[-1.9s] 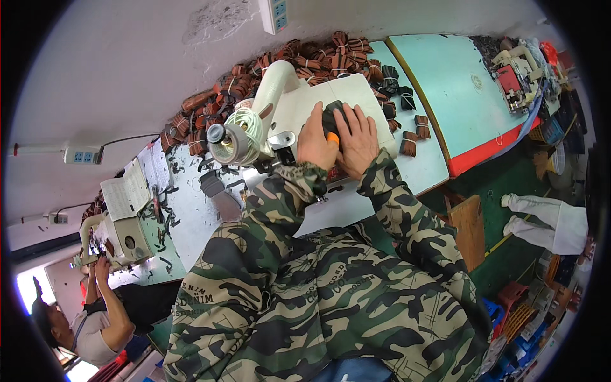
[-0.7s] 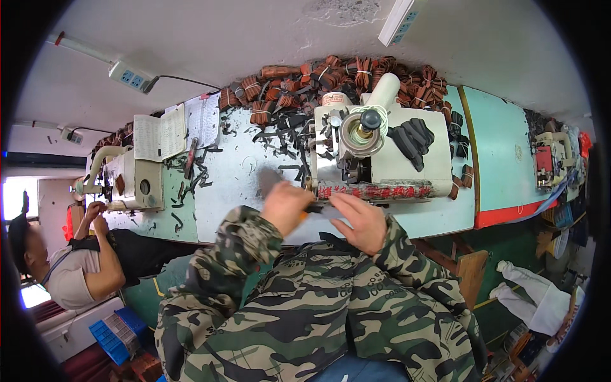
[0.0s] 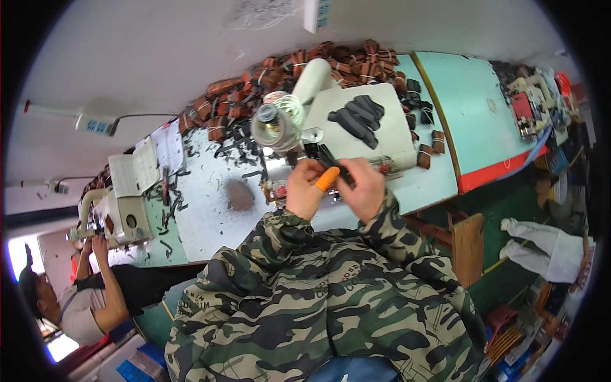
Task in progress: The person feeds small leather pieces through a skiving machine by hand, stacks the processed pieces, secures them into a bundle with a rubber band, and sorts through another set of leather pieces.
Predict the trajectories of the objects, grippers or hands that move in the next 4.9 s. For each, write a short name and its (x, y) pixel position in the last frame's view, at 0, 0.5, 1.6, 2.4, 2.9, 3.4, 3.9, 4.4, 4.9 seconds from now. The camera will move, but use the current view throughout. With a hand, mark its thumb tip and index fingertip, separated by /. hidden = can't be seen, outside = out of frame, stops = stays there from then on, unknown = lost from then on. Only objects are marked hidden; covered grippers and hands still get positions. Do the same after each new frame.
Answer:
small stack of black leather pieces: (330, 164) (337, 173) (353, 154) (323, 181) (297, 190) (305, 185) (294, 189) (281, 180) (288, 178)
left hand: (333, 172)/(325, 170) (330, 174)/(327, 170) (339, 165)/(337, 125) (328, 189)/(321, 181) (294, 201)/(290, 179) (293, 180)/(306, 175) (285, 178)/(298, 186) (273, 167)/(282, 172) (281, 166)/(290, 170)
right hand: (338, 176)/(343, 162) (341, 187)/(340, 173) (348, 168)/(354, 151) (331, 188)/(334, 169) (301, 191)/(304, 173) (312, 182)/(308, 175) (306, 189)/(307, 192) (328, 174)/(326, 168) (325, 174)/(322, 168)

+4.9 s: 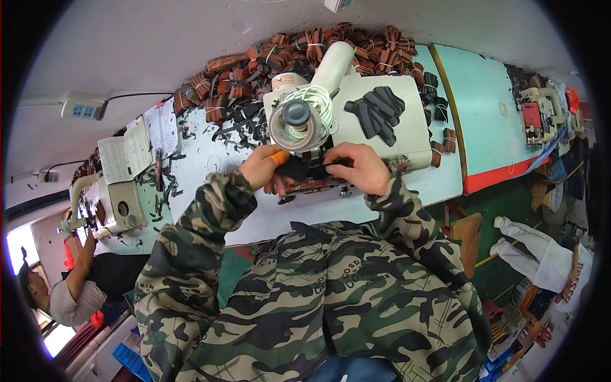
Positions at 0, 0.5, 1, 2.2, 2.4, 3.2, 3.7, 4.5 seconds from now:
small stack of black leather pieces: (294, 169) (285, 170) (310, 168) (316, 178) (307, 186) (316, 183) (307, 196) (286, 173)
left hand: (285, 154)/(294, 158) (278, 156)/(284, 159) (289, 158)/(298, 164) (321, 209)/(309, 188) (328, 203)/(303, 165) (310, 196)/(305, 175) (314, 205)/(317, 186) (274, 157)/(284, 164)
right hand: (331, 164)/(329, 158) (332, 157)/(330, 147) (329, 164)/(325, 156) (325, 177)/(321, 163) (313, 197)/(309, 183) (309, 196)/(314, 177) (314, 193)/(315, 175) (317, 165)/(320, 162)

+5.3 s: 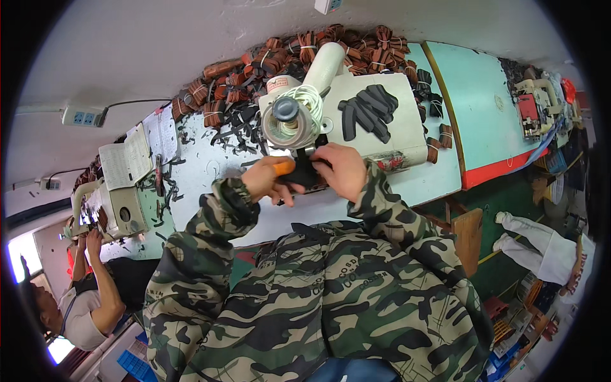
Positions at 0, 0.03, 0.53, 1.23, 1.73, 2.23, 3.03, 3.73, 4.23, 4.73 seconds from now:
pile of black leather pieces: (368, 112) (368, 112) (368, 112) (368, 112) (368, 112) (368, 112) (364, 109) (365, 98) (372, 106) (372, 106)
small stack of black leather pieces: (300, 173) (295, 176) (295, 169) (300, 171) (279, 164) (285, 170) hidden hidden hidden hidden
left hand: (283, 160)/(291, 163) (284, 162)/(293, 164) (281, 158)/(289, 161) (289, 162)/(297, 165) (269, 160)/(281, 165) (277, 169)/(278, 181) (362, 173)/(360, 140) (228, 122)/(215, 117) (229, 170)/(225, 157) (283, 199)/(282, 186)
right hand: (320, 164)/(320, 157) (318, 162)/(318, 155) (321, 166)/(320, 158) (318, 166)/(317, 154) (327, 164)/(327, 151) (327, 175)/(325, 165) (359, 135)/(363, 119) (334, 136)/(339, 133) (309, 158)/(316, 158) (305, 189)/(295, 199)

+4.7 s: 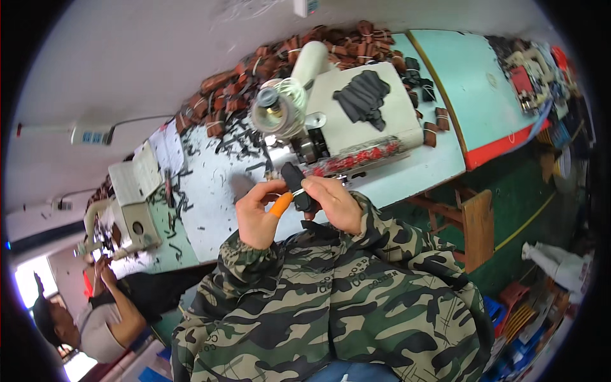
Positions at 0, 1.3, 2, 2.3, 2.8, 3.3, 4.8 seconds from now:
banded bundle of black leather pieces: (298, 186) (299, 184) (291, 176) (289, 174) (287, 171) (282, 162) hidden
left hand: (286, 196)/(283, 184) (297, 202)/(289, 190) (289, 193)/(286, 170) (286, 191)/(282, 168) (285, 188)/(278, 166) (273, 176)/(269, 159) (257, 135)/(243, 120)
right hand: (304, 184)/(297, 196) (307, 190)/(294, 187) (304, 182)/(305, 159) (308, 177)/(306, 153) (306, 166)/(307, 155) (304, 158)/(307, 158) (358, 202)/(357, 201)

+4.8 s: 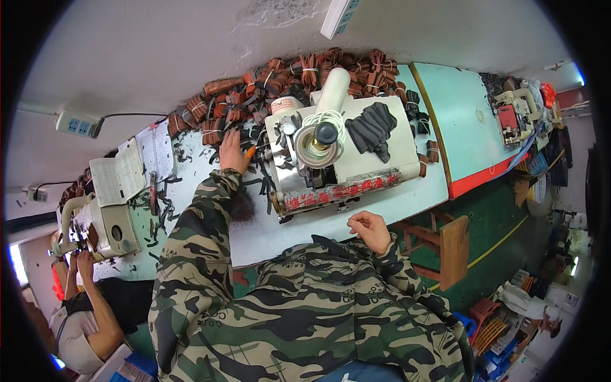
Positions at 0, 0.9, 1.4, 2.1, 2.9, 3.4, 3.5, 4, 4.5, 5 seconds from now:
pile of black leather pieces: (371, 129) (371, 129) (371, 129) (357, 120) (396, 116) (401, 135) (407, 137) (404, 147) (389, 155) (352, 240)
left hand: (250, 148)/(238, 130) (241, 288)/(237, 275) (235, 207)/(231, 204) (270, 213)/(268, 209) (296, 233)/(291, 220) (368, 161)/(370, 162) (359, 153)/(360, 153) (359, 127)/(358, 119) (364, 154)/(368, 149) (357, 241)/(357, 212)
right hand: (351, 223)/(349, 222) (350, 215)/(349, 213) (388, 157)/(394, 153) (340, 138)/(376, 105) (386, 117)/(386, 114) (392, 131)/(386, 128) (401, 131)/(393, 128) (400, 144)/(394, 137) (385, 152)/(379, 145) (346, 267)/(329, 241)

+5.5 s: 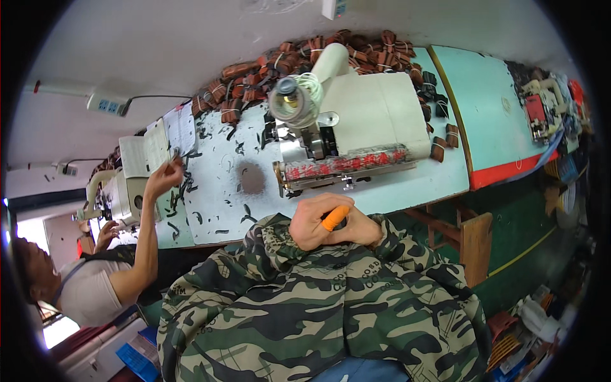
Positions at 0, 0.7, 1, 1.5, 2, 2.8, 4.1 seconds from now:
pile of black leather pieces: (336, 221) (347, 206) (348, 203) (332, 198) (343, 189) (351, 185) (434, 167)
white rubber band: hidden hidden hidden hidden hidden (329, 185) (416, 181)
left hand: (343, 214)/(349, 204) (341, 224)/(353, 177) (349, 220)/(360, 176) (347, 200)/(339, 179) (254, 161)/(253, 151) (322, 178)/(329, 169) (389, 190)/(385, 193)
right hand: (323, 241)/(316, 216) (339, 211)/(328, 185) (339, 208)/(331, 186) (314, 221)/(327, 168) (330, 210)/(331, 198) (339, 209)/(334, 192) (427, 190)/(420, 181)

